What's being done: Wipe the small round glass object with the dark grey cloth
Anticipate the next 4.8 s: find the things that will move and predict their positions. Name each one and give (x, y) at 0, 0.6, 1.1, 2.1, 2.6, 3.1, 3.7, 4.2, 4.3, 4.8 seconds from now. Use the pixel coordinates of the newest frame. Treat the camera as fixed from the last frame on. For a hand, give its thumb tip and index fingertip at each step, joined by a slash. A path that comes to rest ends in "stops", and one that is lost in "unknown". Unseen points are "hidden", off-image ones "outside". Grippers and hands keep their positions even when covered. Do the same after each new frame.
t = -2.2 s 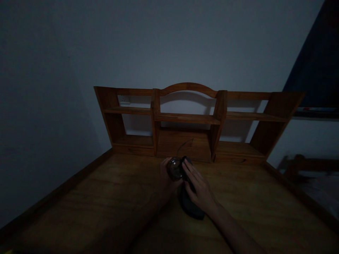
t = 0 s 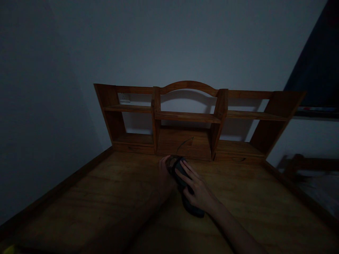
small round glass object: (173, 165) (177, 168) (174, 165) (176, 169) (174, 165) (175, 166) (179, 169) (181, 170) (182, 170) (175, 165)
dark grey cloth: (188, 189) (188, 189) (188, 190) (187, 189) (188, 191) (189, 193) (189, 195) (194, 193) (195, 193) (192, 188)
left hand: (178, 167)/(170, 157) (183, 174)/(179, 160) (178, 168)/(172, 157) (180, 173)/(176, 159) (180, 169)/(171, 158) (182, 171)/(171, 158) (183, 174)/(177, 160) (189, 178)/(178, 159) (188, 177)/(178, 159) (184, 171)/(171, 156)
right hand: (189, 188)/(177, 170) (189, 188)/(178, 168) (189, 189)/(177, 171) (188, 194)/(174, 175) (188, 189)/(177, 176) (188, 184)/(180, 171) (191, 177)/(186, 164) (196, 172)/(192, 160) (195, 172)/(192, 161) (199, 170)/(195, 160)

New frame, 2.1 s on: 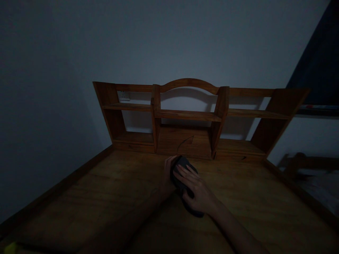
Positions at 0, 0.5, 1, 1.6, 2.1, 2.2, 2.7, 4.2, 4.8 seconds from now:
dark grey cloth: (187, 188) (188, 190) (189, 192) (189, 194) (194, 192) (195, 192) (193, 187) (188, 184) (186, 187)
left hand: (180, 172)/(176, 158) (180, 168)/(171, 157) (182, 169)/(171, 156) (183, 173)/(177, 158) (189, 176)/(178, 158) (189, 175)/(178, 158) (185, 170)/(171, 155) stops
right hand: (188, 192)/(174, 173) (188, 188)/(177, 174) (188, 182)/(180, 170) (191, 176)/(186, 163) (196, 171)/(193, 159) (195, 171)/(192, 159) (199, 168)/(196, 158) (197, 171)/(193, 159) (193, 179)/(187, 166)

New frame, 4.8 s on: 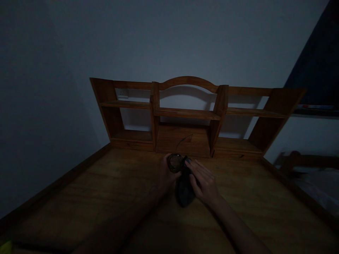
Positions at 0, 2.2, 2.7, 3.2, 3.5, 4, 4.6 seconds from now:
dark grey cloth: (185, 185) hidden hidden (198, 182) (193, 186) (190, 187) (193, 189)

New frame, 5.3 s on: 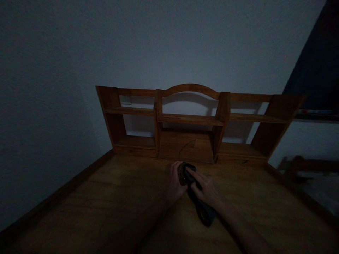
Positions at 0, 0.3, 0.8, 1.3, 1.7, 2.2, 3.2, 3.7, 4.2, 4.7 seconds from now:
left hand: (190, 180)/(183, 163) (188, 179)/(183, 163) (186, 173)/(175, 161) unknown
right hand: (194, 183)/(187, 169) (193, 185)/(184, 171) (193, 188)/(182, 177) (196, 183)/(187, 172) (198, 180)/(190, 168) (196, 183)/(188, 168) (192, 188)/(182, 176) (198, 182)/(188, 173) (199, 180)/(190, 168) (196, 183)/(188, 169)

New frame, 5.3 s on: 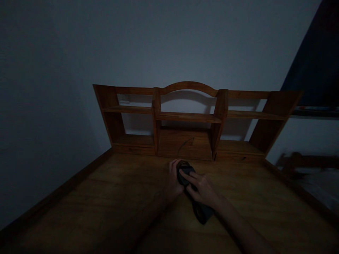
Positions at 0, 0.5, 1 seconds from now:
left hand: (188, 175)/(181, 161) (185, 170)/(174, 157) (185, 175)/(178, 159)
right hand: (190, 186)/(180, 170) (191, 184)/(181, 173) (195, 178)/(187, 170)

